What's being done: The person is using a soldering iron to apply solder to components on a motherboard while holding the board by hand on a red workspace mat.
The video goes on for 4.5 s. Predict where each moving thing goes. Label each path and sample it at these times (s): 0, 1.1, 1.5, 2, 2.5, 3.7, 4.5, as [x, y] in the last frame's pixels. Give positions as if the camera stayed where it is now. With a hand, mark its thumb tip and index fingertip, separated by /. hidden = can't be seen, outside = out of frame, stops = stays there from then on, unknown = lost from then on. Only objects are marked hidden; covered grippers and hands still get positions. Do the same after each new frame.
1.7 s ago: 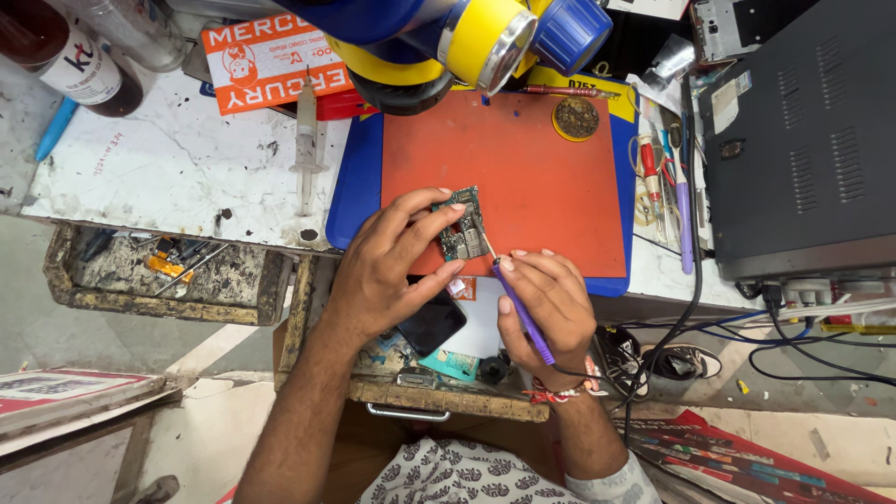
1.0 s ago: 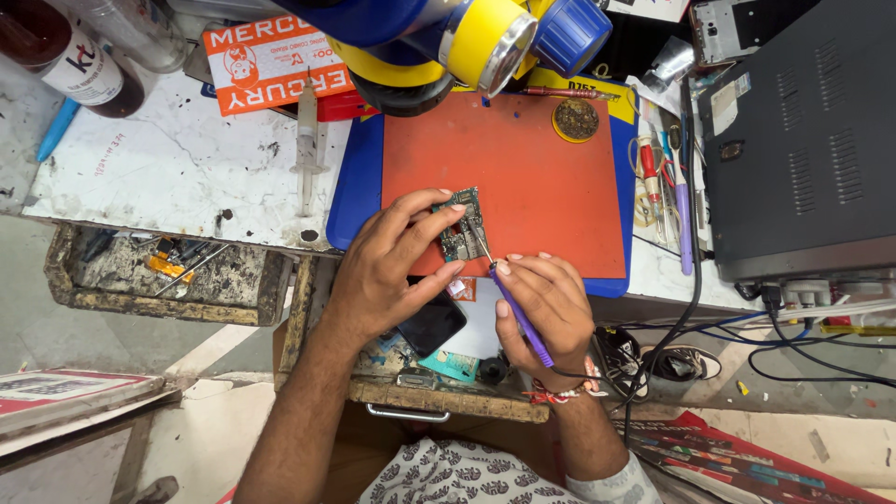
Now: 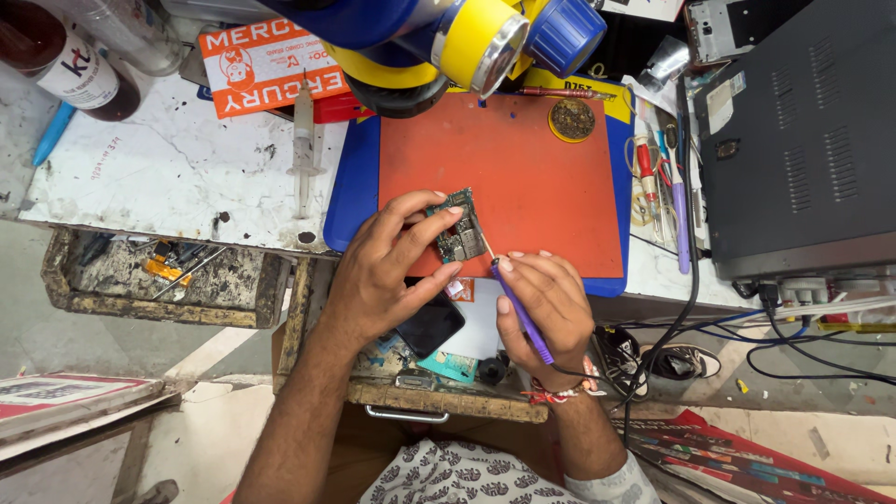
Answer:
purple soldering iron: [515, 302] [547, 302] [544, 306] [534, 310] [528, 311] stops
left hand: [455, 273]/[455, 211] [466, 277]/[453, 191] stops
right hand: [500, 295]/[500, 266] [531, 291]/[539, 277] [533, 300]/[537, 281] [525, 315]/[527, 291] [517, 311]/[517, 289] stops

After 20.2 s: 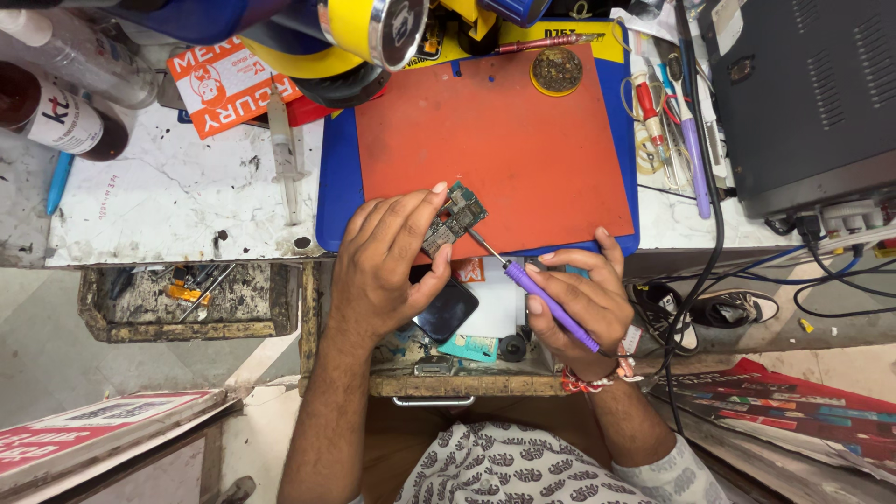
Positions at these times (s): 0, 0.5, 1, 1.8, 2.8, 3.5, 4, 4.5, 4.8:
purple soldering iron: [542, 298] [543, 297] [544, 293] [531, 299] [529, 296] [531, 296] [546, 302] [576, 264] [574, 238]
small phone motherboard: [452, 220] [452, 220] [452, 220] [454, 221] [456, 221] [453, 223] [440, 220] [428, 233] [428, 233]
left hand: [443, 248]/[438, 186] [444, 248]/[440, 187] [444, 248]/[439, 186] [444, 249]/[438, 187] [446, 250]/[440, 187] [444, 250]/[439, 187] [414, 248]/[425, 182] [402, 252]/[405, 182] [404, 252]/[400, 182]
right hand: [528, 291]/[530, 273] [529, 290]/[531, 272] [529, 290]/[531, 268] [518, 297]/[515, 276] [517, 295]/[514, 270] [521, 293]/[519, 270] [533, 298]/[538, 278] [561, 273]/[558, 252] [559, 251]/[552, 233]

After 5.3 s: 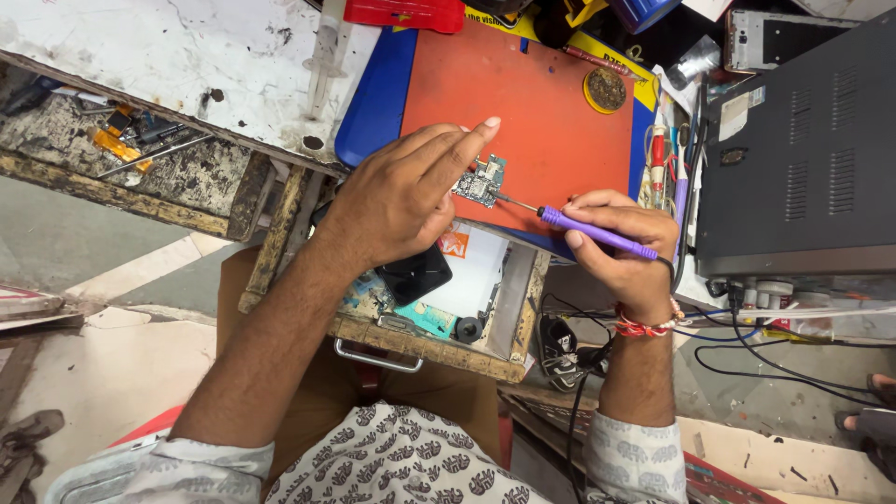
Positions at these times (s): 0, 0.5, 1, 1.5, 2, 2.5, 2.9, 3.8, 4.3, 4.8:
purple soldering iron: [581, 228] [577, 232] [584, 228] [582, 227] [584, 217] [598, 205] [599, 213] stops
left hand: [438, 194]/[486, 118] [435, 191]/[485, 119] [435, 193]/[488, 120] [441, 199]/[490, 119] [439, 195]/[483, 113] [449, 185]/[498, 104] [448, 180]/[502, 98] [445, 190]/[498, 108] stops
right hand: [566, 235]/[567, 211] [564, 235]/[566, 210] [569, 234]/[572, 209] [569, 235]/[569, 210] [569, 223]/[564, 200] [579, 210]/[576, 187] [579, 216]/[570, 191] [584, 230]/[583, 210] stops

